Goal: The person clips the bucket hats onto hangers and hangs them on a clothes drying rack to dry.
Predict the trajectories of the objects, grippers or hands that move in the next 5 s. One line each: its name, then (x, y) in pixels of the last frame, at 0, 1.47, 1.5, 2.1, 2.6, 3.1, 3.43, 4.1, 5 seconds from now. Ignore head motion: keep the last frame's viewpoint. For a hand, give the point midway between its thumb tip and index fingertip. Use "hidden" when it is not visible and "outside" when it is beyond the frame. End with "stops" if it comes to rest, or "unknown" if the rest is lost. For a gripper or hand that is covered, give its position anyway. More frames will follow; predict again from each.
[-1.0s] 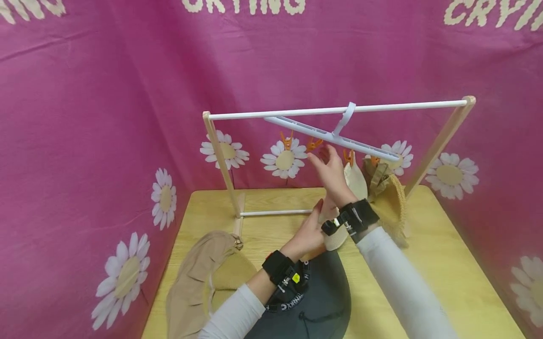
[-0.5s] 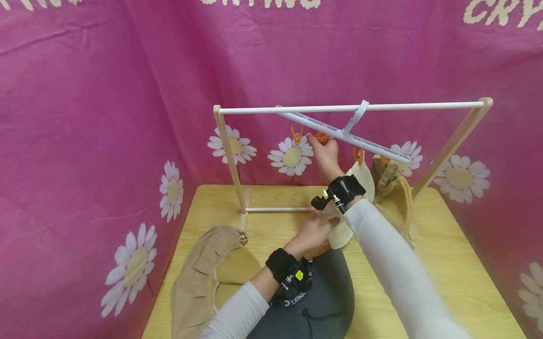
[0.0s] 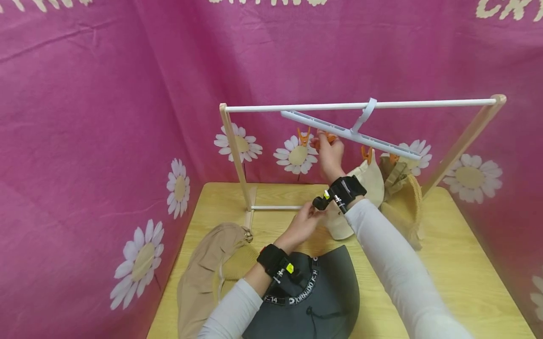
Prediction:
dark gray sun hat with white lettering: (318, 299) (321, 296) (320, 296) (320, 295) (320, 291) (318, 286) (310, 279) (299, 267) (288, 229)
left hand: (324, 203) (323, 261) (322, 261) (318, 267) (319, 256) (316, 245) (310, 240) (297, 226) (293, 196)
right hand: (319, 134) (323, 142) (323, 142) (323, 144) (323, 146) (328, 147) (331, 149) (334, 150) (333, 154)

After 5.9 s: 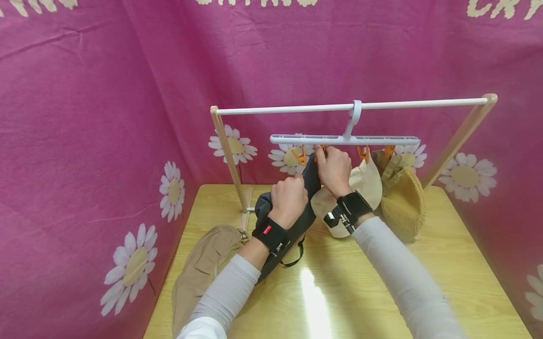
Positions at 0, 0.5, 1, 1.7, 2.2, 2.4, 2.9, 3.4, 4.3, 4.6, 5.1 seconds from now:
dark gray sun hat with white lettering: (291, 226) (294, 228) (297, 228) (299, 227) (301, 229) (301, 230) (309, 227) (302, 196) (295, 210) stops
tan sun hat with pleated brim: (204, 268) (204, 268) (204, 268) (204, 268) (204, 268) (204, 268) (204, 268) (204, 268) (204, 268) (204, 268) (209, 283)
left hand: (302, 185) (307, 183) (310, 181) (312, 182) (313, 181) (313, 181) (317, 191) (316, 206) (281, 220) (244, 235) (214, 233)
right hand: (319, 153) (317, 153) (316, 150) (320, 156) (320, 154) (320, 155) (321, 160) (313, 164) (290, 153) stops

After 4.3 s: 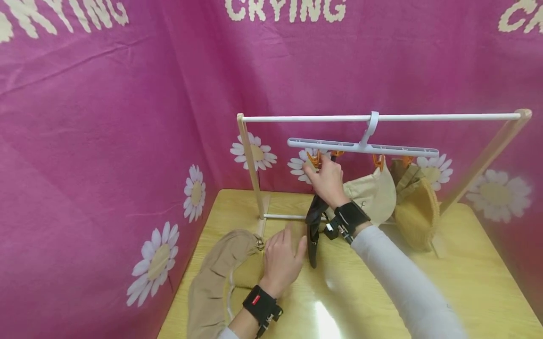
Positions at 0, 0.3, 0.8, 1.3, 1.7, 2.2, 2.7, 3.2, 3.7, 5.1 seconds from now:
tan sun hat with pleated brim: (225, 282) (225, 282) (234, 282) (235, 279) (237, 280) (239, 278) (241, 274) (246, 268) (250, 265) (260, 233)
left hand: (299, 227) (261, 240) (232, 236) (230, 245) (229, 253) (233, 251) (234, 246) (235, 241) (241, 238) (263, 208)

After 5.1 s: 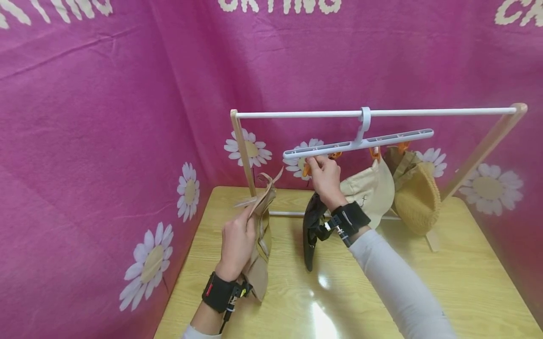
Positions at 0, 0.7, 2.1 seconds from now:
tan sun hat with pleated brim: (257, 240) (284, 233) (294, 199)
left hand: (259, 207) (289, 202) (307, 203)

